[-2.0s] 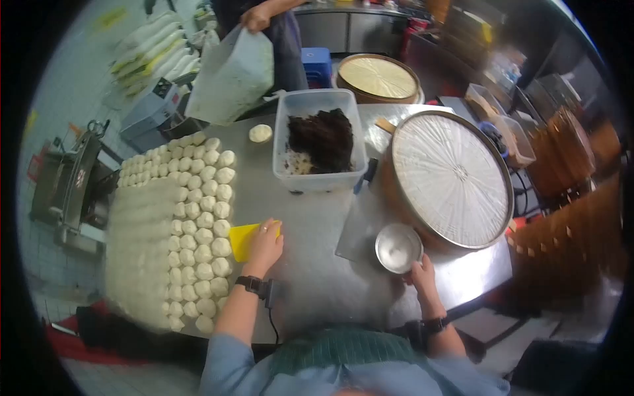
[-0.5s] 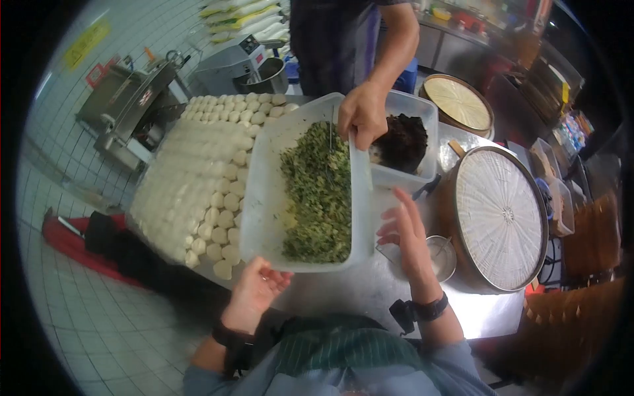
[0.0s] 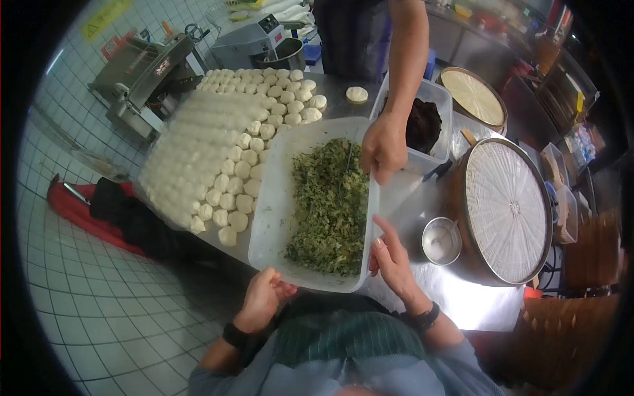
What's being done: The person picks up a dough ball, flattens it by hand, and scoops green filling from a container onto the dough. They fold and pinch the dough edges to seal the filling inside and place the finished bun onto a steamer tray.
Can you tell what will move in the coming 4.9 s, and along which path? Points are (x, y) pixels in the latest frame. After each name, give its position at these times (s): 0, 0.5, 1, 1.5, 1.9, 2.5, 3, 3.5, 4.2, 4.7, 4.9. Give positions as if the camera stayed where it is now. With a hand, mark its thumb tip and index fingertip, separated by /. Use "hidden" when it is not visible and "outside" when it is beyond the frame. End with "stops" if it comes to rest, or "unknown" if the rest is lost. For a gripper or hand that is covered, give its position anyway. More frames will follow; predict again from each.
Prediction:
clear plastic tub of green filling: (317, 205) (333, 212) (338, 210) (348, 209) (345, 212) (346, 214) (347, 215) (360, 212) stops
cleaver with black handle: (414, 196) (414, 196) (414, 196) (420, 194) (424, 192) (430, 190) (435, 178) (255, 110) (169, 93) (173, 90) (176, 87)
left hand: (276, 269)/(275, 279) (281, 264)/(284, 278) (271, 243)/(264, 249) (280, 248)/(264, 253) (277, 241)/(260, 249) (276, 243)/(262, 250) (280, 241)/(266, 248) (207, 195)/(211, 200) (161, 225)/(166, 223) (169, 226)/(173, 226) (170, 226)/(175, 226)
right hand: (373, 242)/(376, 220) (377, 256)/(388, 231) (411, 231)/(411, 218) (416, 198)/(413, 192) (432, 187)/(432, 189) (443, 177)/(436, 171) (467, 164)/(464, 156) (408, 36)/(410, 15) (180, 95)/(182, 96) (189, 91)/(196, 87) (192, 91)/(197, 81)

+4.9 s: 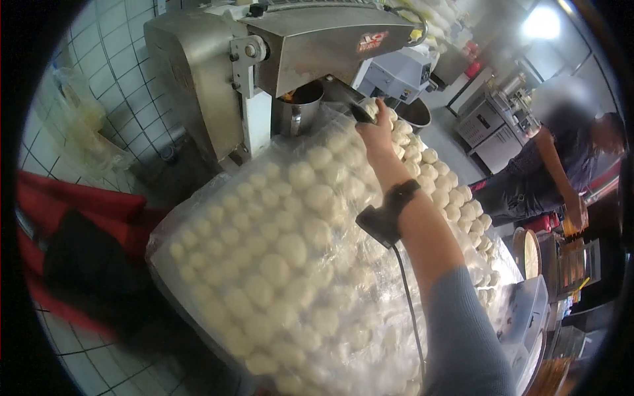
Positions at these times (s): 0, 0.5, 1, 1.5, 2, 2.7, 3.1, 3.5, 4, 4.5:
cleaver with black handle: (344, 95) (357, 91) hidden hidden hidden hidden hidden hidden hidden hidden
left hand: (279, 394)/(280, 388) outside/(287, 392) outside outside outside outside outside outside outside outside
right hand: (362, 127)/(375, 113) (462, 203)/(464, 179) (555, 367)/(556, 357) outside/(517, 394) outside outside outside outside outside outside

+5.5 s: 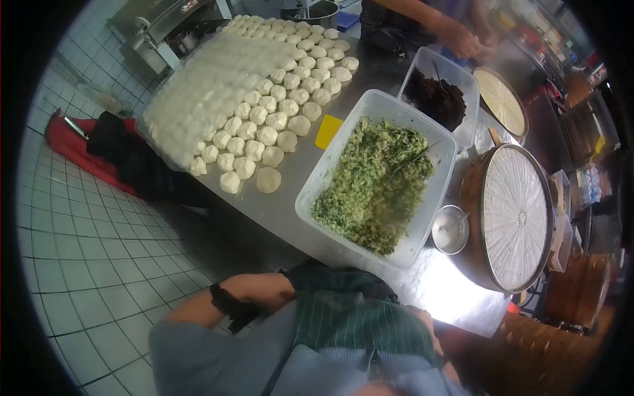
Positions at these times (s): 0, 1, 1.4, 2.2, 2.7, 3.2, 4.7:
white dough ball: (267, 180) (270, 182) (256, 197) (132, 139) (192, 158) (284, 187) (269, 185)
left hand: (280, 304)/(283, 303) (270, 182)/(261, 178) (257, 195)/(252, 186) (125, 136)/(123, 127) outside (282, 184)/(279, 171) (269, 196)/(272, 199)
right hand: (400, 318)/(402, 312) (279, 241)/(277, 237) (266, 207)/(269, 200) (382, 326)/(378, 326) (390, 315)/(387, 313) (332, 263)/(325, 258) (275, 223)/(268, 205)

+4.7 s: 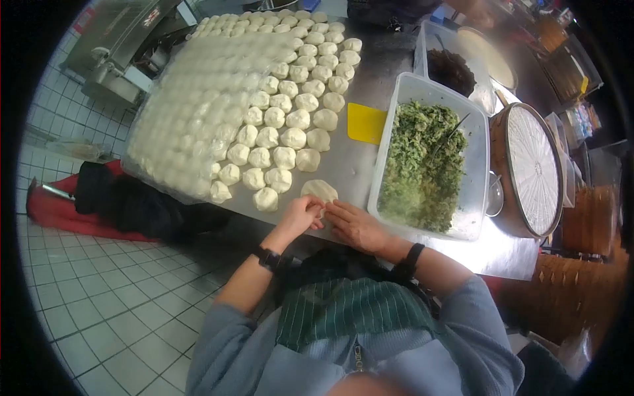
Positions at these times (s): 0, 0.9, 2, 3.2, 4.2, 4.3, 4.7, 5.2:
clear plastic tub of green filling: (430, 158) (430, 158) (430, 158) (421, 161) (452, 146) stops
small steel bowl with spoon: (494, 194) (494, 194) (494, 194) (494, 194) (488, 216) (493, 219) (522, 223) (356, 119)
white dough ball: (319, 193) (305, 205) (323, 209) (379, 194) (417, 205) (432, 211) (364, 209) (339, 218)
left hand: (318, 204)/(320, 206) (275, 163)/(281, 159) (312, 196)/(321, 195) (365, 162)/(371, 162) (404, 176)/(408, 184) (424, 184)/(429, 197) (369, 185)/(366, 185) (344, 196)/(344, 197)
right hand: (337, 231)/(326, 215) (325, 168)/(309, 170) (423, 176)/(432, 156) (479, 168)/(479, 150) (498, 228)/(494, 223) (500, 230)/(496, 223) (531, 236)/(528, 229) (389, 128)/(382, 129)

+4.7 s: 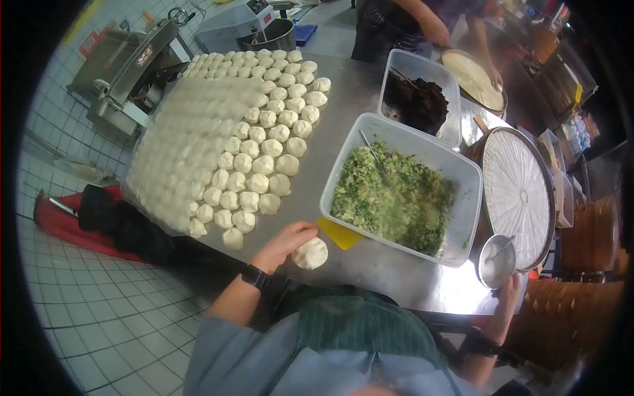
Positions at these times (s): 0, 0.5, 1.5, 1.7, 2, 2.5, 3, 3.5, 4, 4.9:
clear plastic tub of green filling: (401, 190) (401, 190) (401, 190) (401, 190) (408, 193) (421, 196) (421, 191) stops
small steel bowl with spoon: (496, 261) (284, 176) (321, 152) stops
yellow plastic dough scraper: (340, 234) (340, 234) (324, 226) (333, 231) (338, 234) (337, 260) (326, 252) (317, 220) (316, 210) (316, 210)
white dough ball: (310, 253) (291, 259) (279, 235) (285, 243) (285, 243) (285, 243) (288, 240) (282, 238) (275, 253) (273, 248)
left hand: (317, 231)/(320, 229) (297, 239)/(301, 239) (283, 223)/(288, 216) (309, 214)/(312, 217) (329, 202)/(322, 209) (350, 215)/(337, 218) (293, 236)/(287, 231) (278, 234)/(271, 231) (269, 251)/(265, 243) (274, 232)/(277, 234)
right hand: (508, 275)/(505, 267) (312, 184)/(312, 182) (329, 254)/(332, 239) (355, 258)/(353, 243) (364, 264)/(357, 243) (363, 290)/(345, 278) (360, 274)/(348, 262) (340, 243)/(337, 222) (284, 241)/(287, 237) (286, 241)/(289, 232)

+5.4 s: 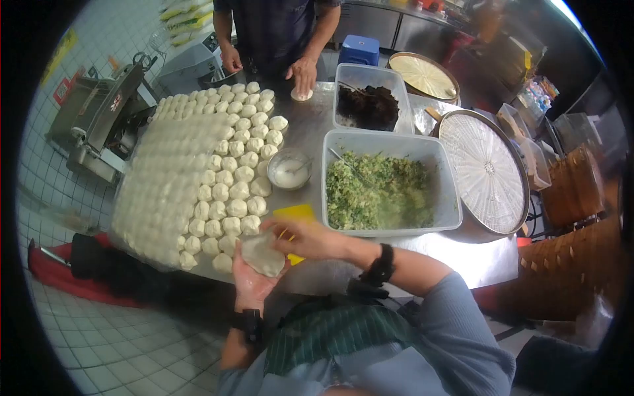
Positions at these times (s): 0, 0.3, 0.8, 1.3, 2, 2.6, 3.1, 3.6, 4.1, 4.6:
white dough ball: (263, 254) (308, 230) (323, 206) (352, 180) (333, 167) (338, 161) (374, 173) (355, 183) (377, 183) (391, 188)
long metal filling spatula: (341, 159) (336, 155) (374, 161) (375, 177) (377, 196) (379, 188) (391, 192) (382, 196) hidden hidden
left hand: (235, 241)/(267, 232) (297, 224)/(309, 214) (310, 205)/(313, 196) (331, 173)/(336, 167) (321, 164)/(331, 160) (322, 165)/(331, 160) (382, 184)/(375, 175) (355, 190)/(347, 174) (370, 181)/(371, 177) (387, 200)/(387, 189)
right hand: (272, 245)/(267, 232) (339, 156)/(344, 153) (374, 146)/(372, 156) (508, 43)/(494, 42) (391, 195)/(392, 196) (396, 189)/(397, 190) (414, 191)/(410, 190) (405, 199)/(407, 201) stops

